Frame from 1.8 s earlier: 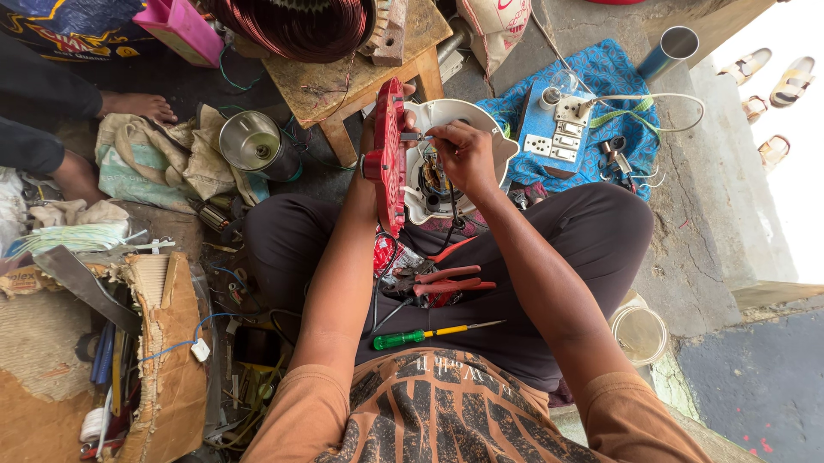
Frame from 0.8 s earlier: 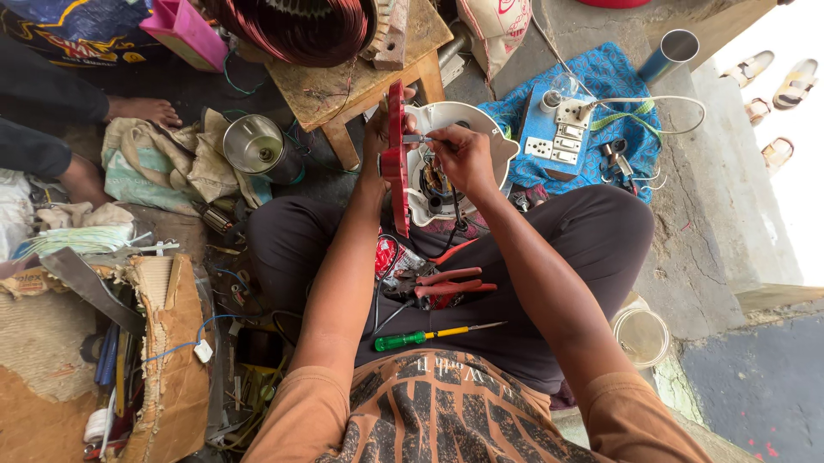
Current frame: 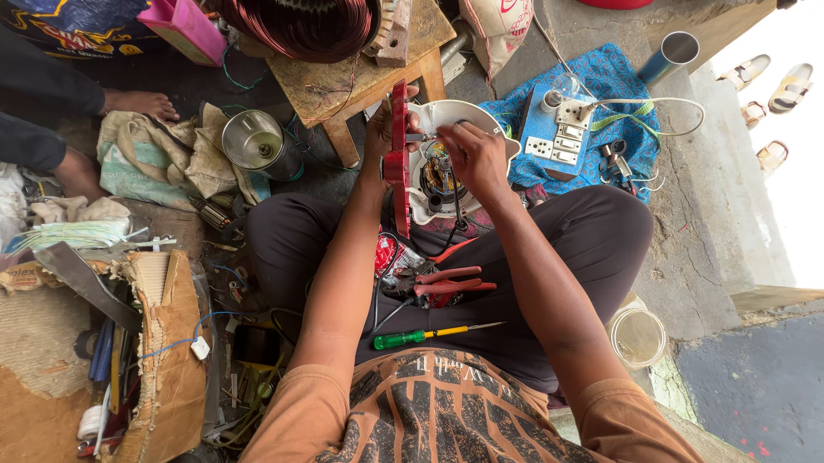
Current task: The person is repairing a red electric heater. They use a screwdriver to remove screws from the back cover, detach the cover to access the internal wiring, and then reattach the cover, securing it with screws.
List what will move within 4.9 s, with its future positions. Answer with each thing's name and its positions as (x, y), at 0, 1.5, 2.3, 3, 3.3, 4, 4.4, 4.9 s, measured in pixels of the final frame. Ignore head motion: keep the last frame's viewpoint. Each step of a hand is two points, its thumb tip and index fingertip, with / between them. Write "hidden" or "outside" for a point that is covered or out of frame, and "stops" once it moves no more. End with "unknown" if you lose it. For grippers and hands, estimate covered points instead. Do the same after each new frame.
red round vented plastic cover: (399, 157) (401, 158) (408, 156) (465, 146) (462, 145) (465, 152) stops
black power cord: (385, 269) (385, 269) (385, 269) (385, 269) (385, 269) (385, 269) (385, 269) (372, 241)
left hand: (386, 106)/(414, 91) (392, 111)/(416, 91) (394, 99)/(420, 93) (423, 101)/(425, 98) (422, 100)/(413, 96) (401, 112)/(390, 97) (474, 256)/(458, 232) (422, 227)/(418, 223)
right hand: (439, 138)/(440, 132) (445, 143)/(437, 134) (442, 142)/(435, 137) (557, 86)/(514, 96) (552, 89)/(519, 103) (512, 130)/(517, 128) (514, 126)/(516, 122) (515, 119)/(510, 113)

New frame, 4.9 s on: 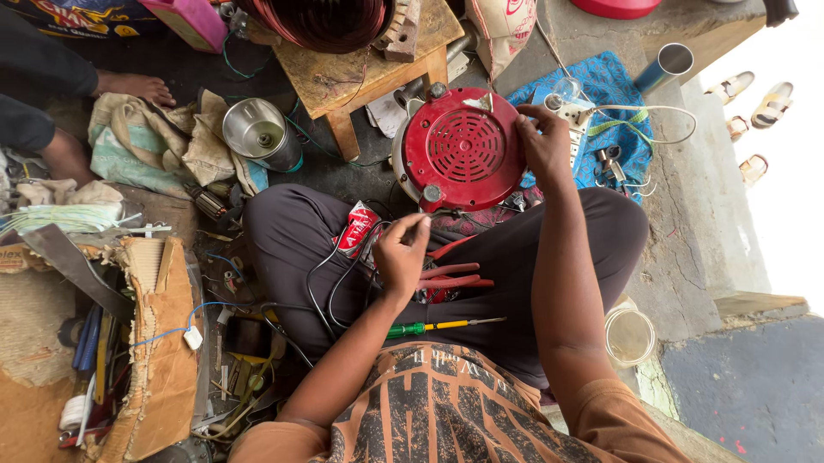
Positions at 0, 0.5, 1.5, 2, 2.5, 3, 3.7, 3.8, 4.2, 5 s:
red round vented plastic cover: (465, 148) (457, 150) (455, 152) (448, 148) (452, 151) (452, 152) (451, 151) (451, 151) (446, 160) (450, 150)
black power cord: (376, 231) (365, 231) (361, 239) (372, 232) (386, 232) stops
left hand: (425, 220)/(420, 216) (429, 216)/(413, 217) (438, 221)/(420, 211) (459, 247)/(447, 238) (466, 240)/(428, 210) (413, 189)/(379, 166) (424, 136)/(417, 100) (427, 135)/(419, 95) (419, 163)/(399, 126) (429, 116)/(412, 100)
right hand: (520, 117)/(515, 111) (516, 120)/(516, 116) (499, 113)/(510, 117) (489, 112)/(503, 110) (491, 120)/(505, 119) (492, 124)/(509, 121) (493, 151)/(511, 141) (493, 154)/(513, 141) (492, 158)/(510, 140) (491, 154)/(511, 150)

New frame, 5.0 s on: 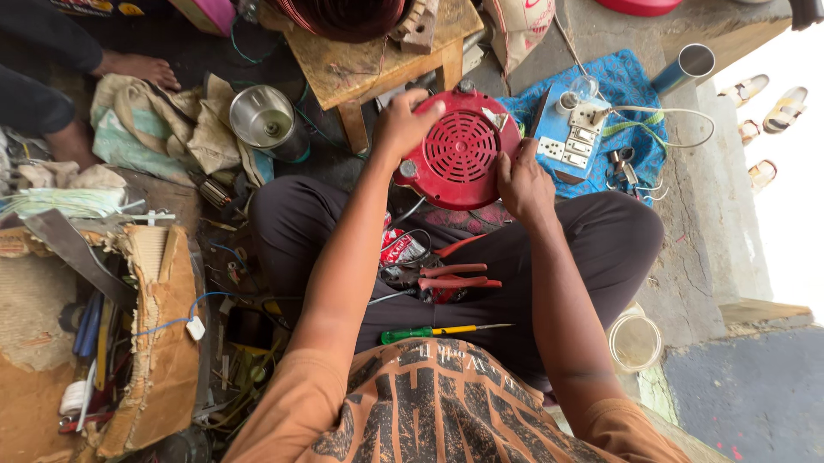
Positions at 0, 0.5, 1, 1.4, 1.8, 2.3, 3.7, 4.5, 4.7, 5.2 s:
red round vented plastic cover: (460, 149) (459, 148) (458, 158) (459, 170) (459, 176) (460, 194) (453, 143) (422, 128) (418, 141) (403, 142)
white appliance body with motor and wiring: hidden hidden hidden hidden hidden (460, 190) hidden (474, 153) (474, 155) (461, 160)
left hand: (440, 114)/(422, 97) (437, 106)/(437, 91) (418, 150)/(409, 124) (427, 174)/(407, 136) (431, 188)/(408, 141) (429, 202)/(420, 148) (421, 154)/(391, 123) (383, 151)/(387, 120) (377, 157)/(386, 126) (374, 166)/(393, 140)
right hand: (502, 155)/(522, 152) (502, 155)/(525, 139) (502, 153)/(521, 136) (499, 156)/(522, 151) (491, 161)/(517, 155) (480, 179)/(495, 151) (493, 130)/(514, 116) (503, 135)/(504, 121) (511, 146)/(514, 127) (501, 151)/(504, 120)

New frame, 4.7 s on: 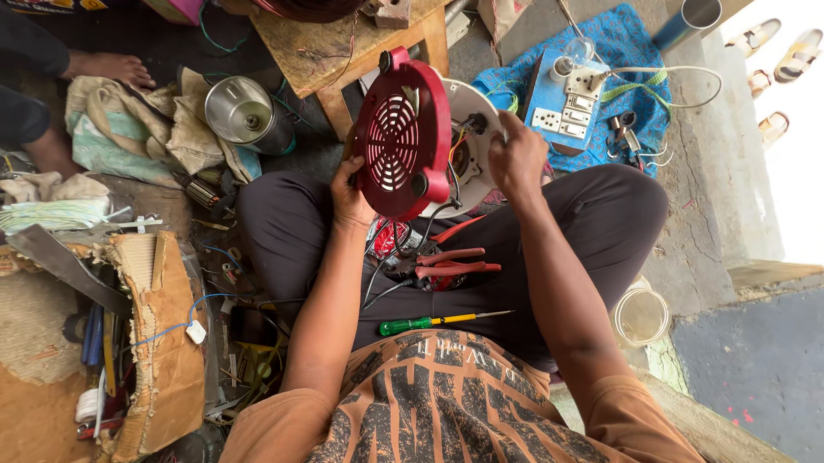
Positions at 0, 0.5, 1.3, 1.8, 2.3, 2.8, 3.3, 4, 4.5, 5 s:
red round vented plastic cover: (400, 138) (386, 139) (343, 121) (341, 130) (370, 151) (371, 152) (362, 159) (407, 133) (469, 110) (483, 116)
white appliance body with motor and wiring: (461, 147) (445, 159) (464, 146) (430, 144) (432, 99) (422, 115) (417, 153) (434, 194) stops
left hand: (359, 159)/(365, 124) (358, 166)/(375, 137) (403, 185)/(413, 164) (406, 166)/(413, 148) (413, 162)/(417, 147) (400, 168)/(405, 149) (356, 194)/(368, 168) (374, 181)/(387, 163) (391, 177)/(397, 151) (388, 169)/(403, 149)
right hand: (499, 134)/(501, 114) (486, 144)/(486, 111) (345, 177)/(354, 155) (351, 161)/(352, 135) (438, 82)/(437, 46) (487, 68)/(487, 42) (482, 93)/(481, 81) (419, 207)/(409, 165) (414, 186)/(415, 158) (419, 186)/(421, 173)

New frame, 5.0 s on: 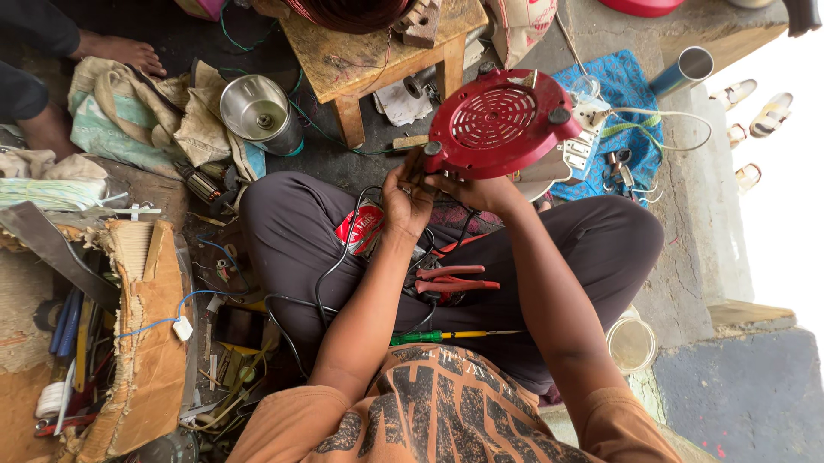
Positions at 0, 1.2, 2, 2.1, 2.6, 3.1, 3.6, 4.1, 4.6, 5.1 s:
red round vented plastic cover: (498, 122) (489, 116) (493, 118) (495, 119) (489, 115) (475, 105) (483, 110) (478, 108) (483, 113) (487, 116)
left hand: (400, 165)/(416, 147) (419, 132)/(422, 156) (418, 132)/(418, 161) (420, 134)/(420, 159) (417, 131)/(415, 155) (411, 130)/(413, 156) (412, 132)/(413, 158) (413, 133)/(411, 158) (413, 137)/(416, 154) (416, 148)/(411, 159)
right hand: (432, 183)/(434, 171) (510, 155)/(523, 122) (503, 168)/(504, 142) (504, 174)/(509, 166) (493, 161)/(500, 151) (511, 141)/(523, 119) (499, 131)/(519, 126) (502, 147)/(504, 145) (500, 154)/(501, 143) (495, 145)/(508, 118)

